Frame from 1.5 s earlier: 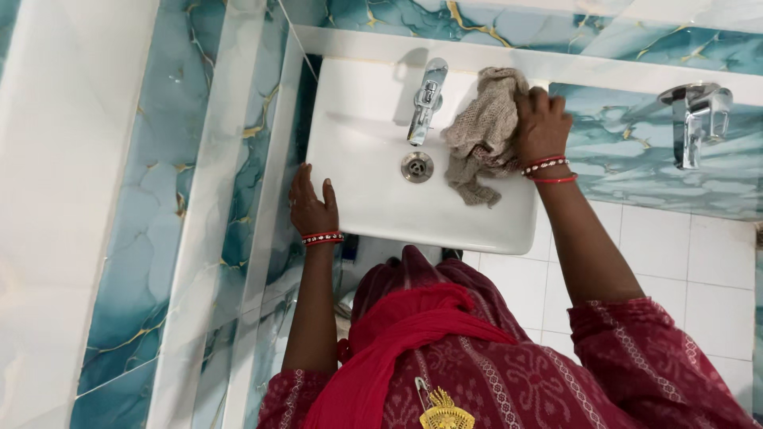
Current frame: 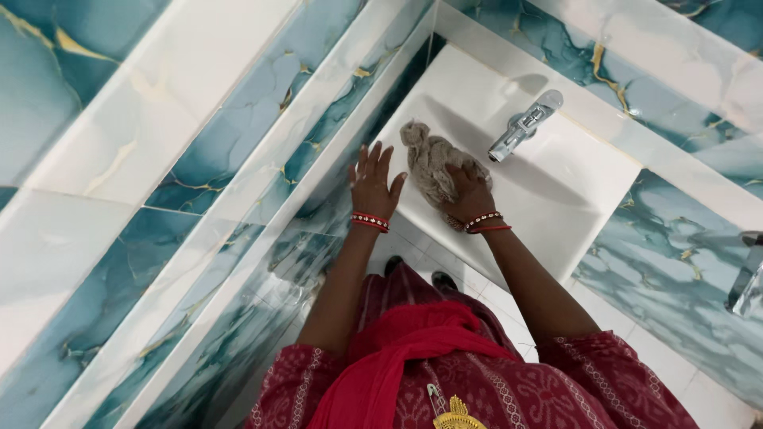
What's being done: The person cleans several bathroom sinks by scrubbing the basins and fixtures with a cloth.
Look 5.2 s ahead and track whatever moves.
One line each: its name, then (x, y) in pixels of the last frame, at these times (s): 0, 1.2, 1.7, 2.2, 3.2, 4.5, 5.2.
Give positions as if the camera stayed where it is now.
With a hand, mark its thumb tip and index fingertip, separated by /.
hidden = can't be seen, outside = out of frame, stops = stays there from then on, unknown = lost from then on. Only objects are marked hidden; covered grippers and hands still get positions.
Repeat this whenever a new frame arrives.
beige knitted cleaning cloth: (439, 169) (373, 420) outside outside outside outside outside
left hand: (402, 174)/(388, 149) outside/(355, 414) outside outside outside outside outside
right hand: (439, 202)/(446, 163) (400, 422)/(354, 411) outside outside outside outside outside

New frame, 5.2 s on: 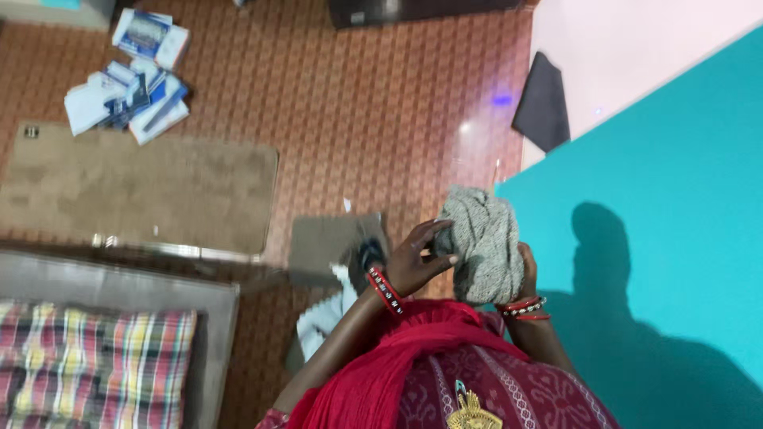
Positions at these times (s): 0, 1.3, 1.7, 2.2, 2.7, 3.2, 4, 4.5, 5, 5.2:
beige knitted cleaning cloth: (482, 244) outside outside outside outside outside outside outside outside outside
left hand: (454, 260)/(449, 221) outside outside outside outside outside outside outside outside outside
right hand: (520, 240)/(489, 222) outside outside outside outside outside outside outside outside outside

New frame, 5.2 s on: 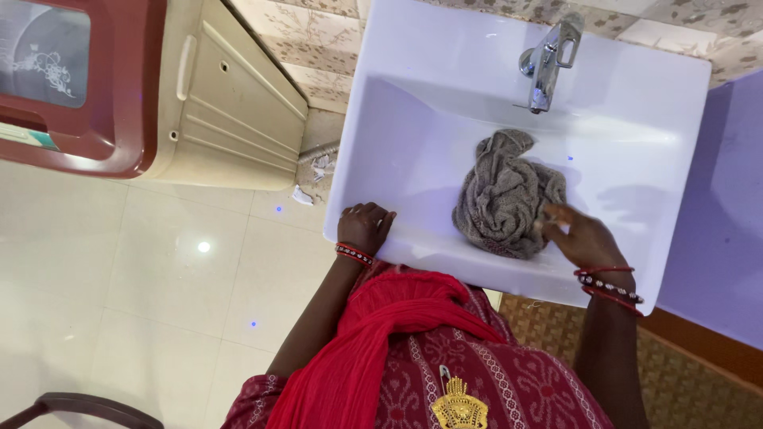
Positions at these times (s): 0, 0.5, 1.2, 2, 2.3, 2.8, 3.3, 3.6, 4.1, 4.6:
beige knitted cleaning cloth: (507, 199) (425, 163) (524, 178) (572, 181) (501, 167) (463, 185) (458, 180) (421, 183) (521, 214) (408, 201)
left hand: (392, 211)/(384, 218) (366, 215)/(356, 177) (361, 204)/(353, 171) (353, 212)/(352, 178) (352, 212)/(352, 180) (354, 212)/(353, 181) (349, 206)/(351, 180) (353, 203)/(352, 182) (351, 202)/(351, 181) (344, 196)/(349, 175)
right hand: (530, 227)/(541, 213) (377, 195)/(378, 166) (483, 158)/(519, 126) (549, 179)/(577, 158) (461, 161)/(491, 135) (456, 229)/(454, 193) (426, 210)/(433, 175) (391, 224)/(391, 212) (504, 250)/(509, 243) (365, 251)/(370, 212)

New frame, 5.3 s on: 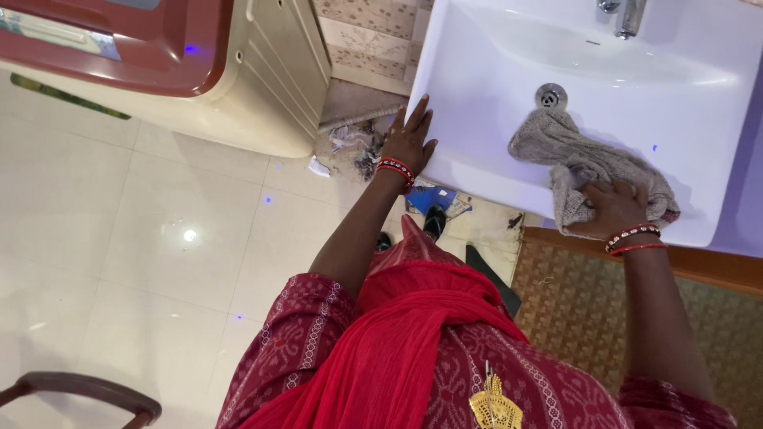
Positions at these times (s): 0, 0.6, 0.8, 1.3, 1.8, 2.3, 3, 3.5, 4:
beige knitted cleaning cloth: (590, 170) (516, 152) (523, 150) (631, 170) (606, 121) (451, 60) (521, 23) (524, 76) (410, 83)
left hand: (435, 143)/(428, 112) (437, 142)/(431, 110) (436, 142)/(431, 110) (436, 143)/(429, 112) (435, 147)/(430, 115) (431, 152)/(429, 115) (418, 153)/(419, 126) (289, 293)/(281, 295) (210, 339)/(212, 338)
right hand: (570, 236)/(582, 192) (447, 185)/(450, 143) (473, 175)/(481, 145) (637, 204)/(665, 186) (584, 115)/(624, 103) (426, 89)/(447, 47) (522, 35)/(533, 13) (512, 90)/(529, 57) (425, 83)/(413, 43)

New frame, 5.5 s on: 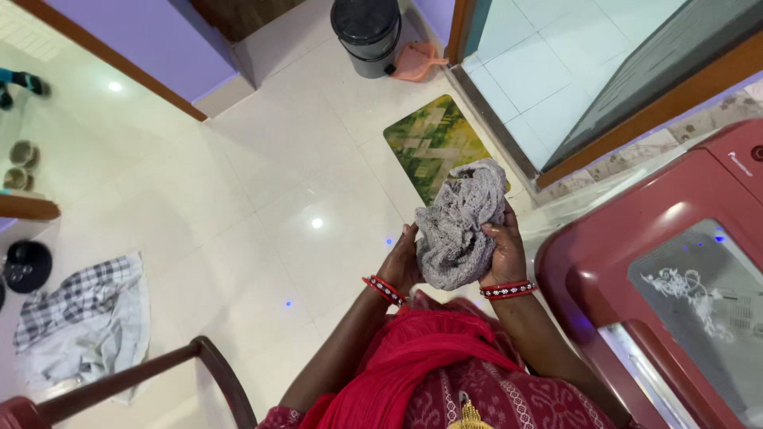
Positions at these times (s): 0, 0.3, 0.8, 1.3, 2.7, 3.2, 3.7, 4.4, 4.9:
beige knitted cleaning cloth: (460, 224) (510, 122) outside outside outside outside outside outside outside
left hand: (405, 221)/(430, 215) (465, 113)/(491, 125) outside outside outside outside outside outside outside
right hand: (484, 225)/(490, 189) (532, 120)/(546, 89) outside outside outside outside outside outside outside

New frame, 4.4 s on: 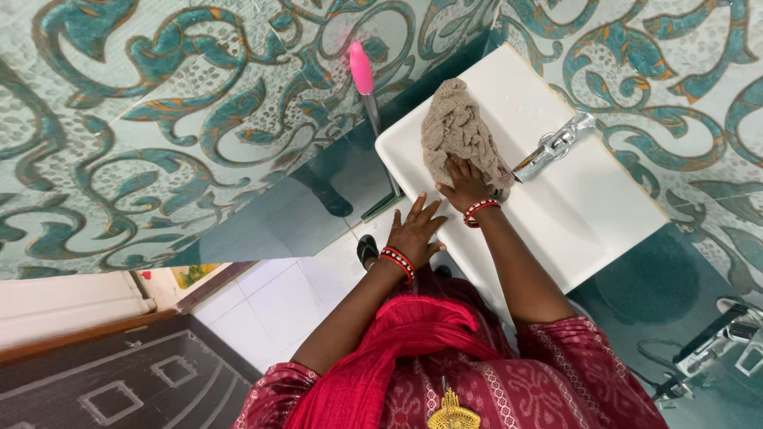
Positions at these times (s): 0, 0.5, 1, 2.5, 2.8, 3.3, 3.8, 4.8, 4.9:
beige knitted cleaning cloth: (461, 141) (517, 238) (442, 145) (509, 218) (529, 250) (505, 218) (517, 242) (483, 206) (470, 204)
left hand: (443, 251)/(445, 221) (443, 251)/(446, 222) (424, 235)/(415, 185) (339, 314)/(334, 314) (356, 297)/(350, 294) (350, 267)/(347, 259) (424, 166)/(430, 148) (440, 162)/(443, 146) (437, 161)/(440, 144)
right hand: (436, 187)/(447, 160) (531, 282)/(542, 281) (427, 186)/(427, 175) (470, 213)/(489, 190) (485, 246)/(499, 226) (460, 207)/(477, 187) (473, 270)/(486, 257) (452, 220)/(469, 217) (454, 210)/(470, 209)

